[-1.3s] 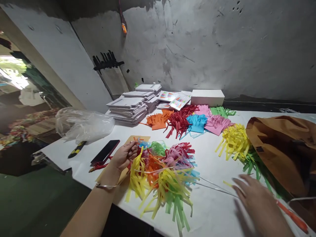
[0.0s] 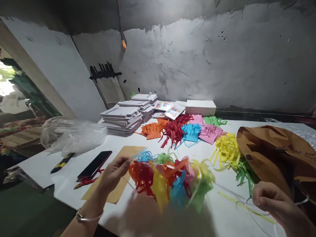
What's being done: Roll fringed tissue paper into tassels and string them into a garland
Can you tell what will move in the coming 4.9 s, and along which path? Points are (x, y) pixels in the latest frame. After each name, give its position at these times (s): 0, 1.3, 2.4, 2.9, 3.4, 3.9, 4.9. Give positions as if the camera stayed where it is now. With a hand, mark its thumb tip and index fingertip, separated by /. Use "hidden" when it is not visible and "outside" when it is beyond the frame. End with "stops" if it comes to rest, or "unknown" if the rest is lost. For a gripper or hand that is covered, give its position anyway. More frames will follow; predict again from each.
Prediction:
multicolored tassel garland on white string: (169, 179) (209, 210) (239, 210) (223, 211) (203, 219) (196, 211) (211, 222)
left hand: (130, 159)/(131, 162) (123, 165)/(119, 161) (221, 162)/(217, 168) (183, 161)/(182, 167) (187, 168)/(189, 174) (210, 171)/(209, 173) (199, 203)/(198, 203)

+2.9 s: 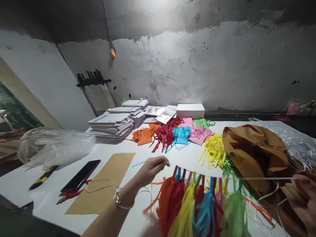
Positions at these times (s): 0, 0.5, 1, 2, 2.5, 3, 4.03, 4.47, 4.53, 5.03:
multicolored tassel garland on white string: (200, 205) (181, 214) (180, 211) (192, 219) (193, 225) (190, 221) (177, 223) (185, 211) (187, 210) (189, 210)
left hand: (167, 164)/(168, 170) (168, 170)/(172, 175) (193, 171)/(193, 173) (184, 203)/(183, 203) (207, 203)/(211, 204) (186, 185)/(188, 197) (180, 203)/(189, 197) (195, 226)/(189, 169) (193, 224)/(186, 170) outside/(187, 171)

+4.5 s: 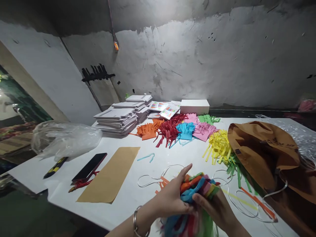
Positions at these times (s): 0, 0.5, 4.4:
multicolored tassel garland on white string: (193, 203) (194, 202) (190, 217)
left hand: (199, 216)/(192, 165) (196, 231)/(193, 165) (185, 212)/(188, 210)
right hand: (190, 196)/(191, 201) (185, 201)/(190, 203) (192, 192)/(191, 196)

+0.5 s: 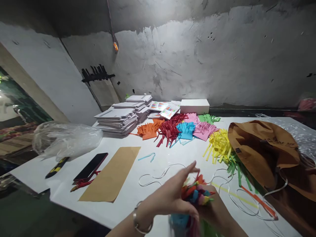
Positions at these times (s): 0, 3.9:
multicolored tassel garland on white string: (195, 201) (191, 215)
left hand: (197, 229)/(193, 164) (186, 210)/(189, 208)
right hand: (186, 200)/(191, 201) (192, 191)/(192, 195)

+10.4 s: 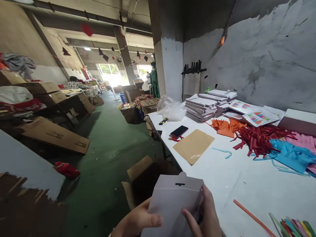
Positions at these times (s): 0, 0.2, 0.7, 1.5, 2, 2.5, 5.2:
white tassel bunting retail box: (174, 205) (165, 206) (152, 218) (155, 216) (156, 220) (152, 226) outside
left hand: (163, 216)/(172, 206) (158, 203)/(163, 204) (148, 214)/(154, 213) (172, 228)/(171, 197) (162, 199)/(169, 200) (155, 212)/(165, 212) outside/(272, 233)
right hand: (192, 205)/(205, 182) (185, 205)/(200, 184) (174, 199)/(167, 197) (172, 204)/(169, 197) (188, 209)/(189, 199) (177, 208)/(172, 203) outside

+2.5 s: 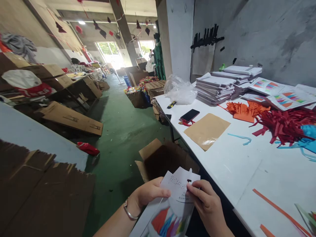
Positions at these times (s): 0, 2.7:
white tassel bunting retail box: (168, 207) outside
left hand: (170, 195)/(180, 194) outside/(306, 228)
right hand: (191, 192)/(186, 187) outside

